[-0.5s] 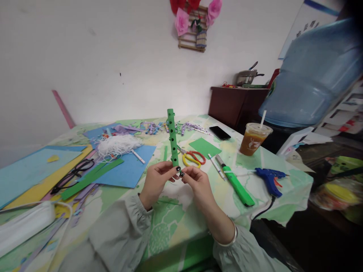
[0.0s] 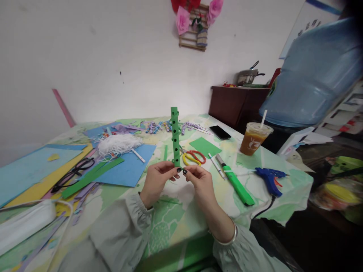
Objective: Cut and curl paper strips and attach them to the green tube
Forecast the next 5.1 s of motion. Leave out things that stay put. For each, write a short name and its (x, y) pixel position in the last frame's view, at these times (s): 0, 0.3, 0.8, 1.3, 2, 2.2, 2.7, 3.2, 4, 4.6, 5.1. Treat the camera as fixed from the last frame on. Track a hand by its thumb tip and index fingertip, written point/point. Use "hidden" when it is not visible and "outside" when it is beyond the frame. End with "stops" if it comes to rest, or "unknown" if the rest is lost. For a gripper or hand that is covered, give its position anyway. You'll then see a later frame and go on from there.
green paper tube with black dots and spiral strip: (176, 138) (177, 138) (176, 139) (174, 139) (162, 137) (165, 137) (171, 139) (173, 139) (165, 140) stops
left hand: (182, 168)/(177, 168) (181, 169)/(178, 167) (181, 169)/(178, 167) (180, 169)/(179, 168) (170, 161)/(167, 161) (171, 162)/(168, 162) (173, 164)/(168, 165) (173, 165)/(170, 166) (172, 161)/(172, 161) (173, 165)/(177, 165) (175, 165)/(179, 164)
right hand: (184, 171)/(185, 170) (184, 172)/(185, 170) (184, 172)/(182, 169) (184, 172)/(183, 170) (181, 173)/(180, 172) (181, 172)/(181, 172) (183, 171)/(182, 171) (184, 156)/(183, 153) (237, 185)/(241, 183) (261, 181)/(283, 183) unknown

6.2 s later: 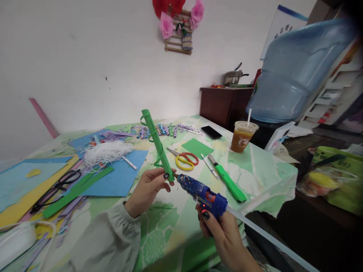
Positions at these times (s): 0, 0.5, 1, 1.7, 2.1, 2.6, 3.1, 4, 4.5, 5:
green paper tube with black dots and spiral strip: (158, 145) (159, 145) (158, 145) (160, 146) (160, 147) (163, 147) (166, 147) stops
blue hot glue gun: (203, 196) (203, 198) (242, 196) (252, 177) stops
left hand: (170, 174)/(175, 171) (170, 174)/(176, 171) (170, 173)/(175, 170) (172, 176)/(177, 172) (174, 179)/(177, 173) stops
right hand: (204, 213)/(198, 203) (204, 216)/(197, 203) (238, 198)/(232, 190) (232, 182)/(234, 175) (184, 189)/(181, 186) (185, 190)/(177, 187) (181, 192)/(173, 187) (181, 195)/(173, 190) (178, 195)/(170, 190) (179, 194)/(175, 188)

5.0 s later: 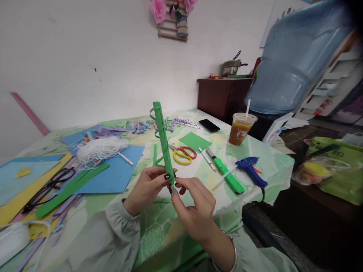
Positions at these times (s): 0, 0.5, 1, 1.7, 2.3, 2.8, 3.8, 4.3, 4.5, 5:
green paper tube with black dots and spiral strip: (164, 142) (164, 141) (165, 140) (171, 139) (170, 140) (170, 140) (142, 138) (128, 139) (122, 138) (97, 135)
scissors with red and yellow handles: (182, 153) (182, 153) (182, 153) (182, 153) (182, 153) (182, 153) (182, 153) (175, 155) (173, 149) (164, 167)
left hand: (172, 174)/(174, 170) (171, 174)/(172, 171) (171, 174)/(172, 170) (169, 168)/(165, 167) (171, 169)/(168, 168) (169, 169)/(169, 170) (155, 160)/(154, 162) (143, 155)/(144, 158) (138, 153)/(139, 156) (121, 149)/(121, 154)
right hand: (177, 189)/(173, 183) (178, 185)/(171, 180) (175, 187)/(168, 181) (180, 165)/(177, 161) (171, 161)/(169, 160) (171, 162)/(169, 161) (200, 157)/(197, 157) (179, 160)/(182, 150) (176, 158)/(176, 143) (166, 176)/(166, 162)

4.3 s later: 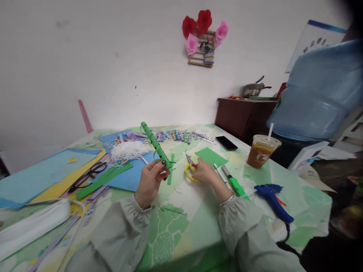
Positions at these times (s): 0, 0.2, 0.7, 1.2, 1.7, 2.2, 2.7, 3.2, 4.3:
green paper tube with black dots and spiral strip: (157, 146) (152, 144) (135, 140) (141, 141) (143, 142) (143, 142) (168, 146) (176, 147) (177, 151)
scissors with red and yellow handles: (192, 167) (192, 161) (186, 175) (186, 177) (186, 176) (188, 174) (194, 175) (191, 170) (191, 170)
left hand: (166, 161)/(166, 165) (162, 159)/(162, 162) (149, 154)/(149, 157) (155, 155)/(154, 159) (157, 156)/(157, 160) (157, 156)/(157, 160) (175, 168)/(172, 171) (180, 174)/(178, 173) (176, 166)/(175, 167)
right hand: (193, 172)/(197, 163) (192, 170)/(193, 156) (181, 185)/(183, 171) (180, 185)/(181, 172) (180, 185)/(180, 174) (181, 178)/(183, 170) (198, 170)/(196, 173) (180, 176)/(179, 175) (181, 179)/(181, 178)

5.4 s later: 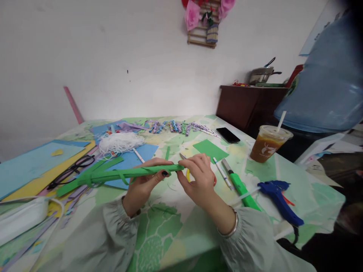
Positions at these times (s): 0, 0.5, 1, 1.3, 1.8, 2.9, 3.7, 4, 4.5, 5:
green paper tube with black dots and spiral strip: (130, 173) (131, 170) (123, 169) (112, 174) (107, 177) (96, 167) (99, 153) (125, 146) (159, 154) (167, 152)
left hand: (168, 170)/(172, 164) (166, 167)/(171, 165) (159, 158)/(159, 154) (158, 159)/(159, 152) (153, 156)/(153, 146) (145, 152)/(145, 144) (140, 147)/(141, 145) (151, 150)/(150, 154) (169, 165)/(163, 172) (171, 167)/(169, 168)
right hand: (181, 169)/(179, 167) (180, 168)/(178, 165) (197, 175)/(199, 170) (195, 175)/(196, 166) (182, 173)/(185, 155) (179, 174)/(185, 155) (184, 164)/(190, 153) (194, 169)/(193, 162) (169, 177)/(167, 166) (172, 175)/(171, 166)

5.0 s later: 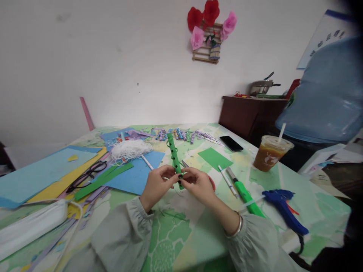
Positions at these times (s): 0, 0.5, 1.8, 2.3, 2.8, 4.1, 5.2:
green paper tube with black dots and spiral strip: (176, 160) (182, 157) (174, 162) (173, 162) (172, 164) (171, 173) (136, 181)
scissors with red and yellow handles: (190, 169) (190, 169) (190, 169) (190, 169) (190, 169) (190, 169) (194, 180)
left hand: (180, 174)/(178, 175) (182, 176)/(177, 175) (176, 169)/(177, 165) (176, 170)/(176, 165) (174, 166)/(174, 163) (164, 160)/(170, 154) (142, 162)/(134, 158)
right hand: (181, 182)/(179, 173) (182, 180)/(182, 171) (179, 189)/(175, 180) (178, 188)/(174, 180) (178, 188)/(175, 182) (175, 199)/(172, 191) (195, 180)/(193, 175)

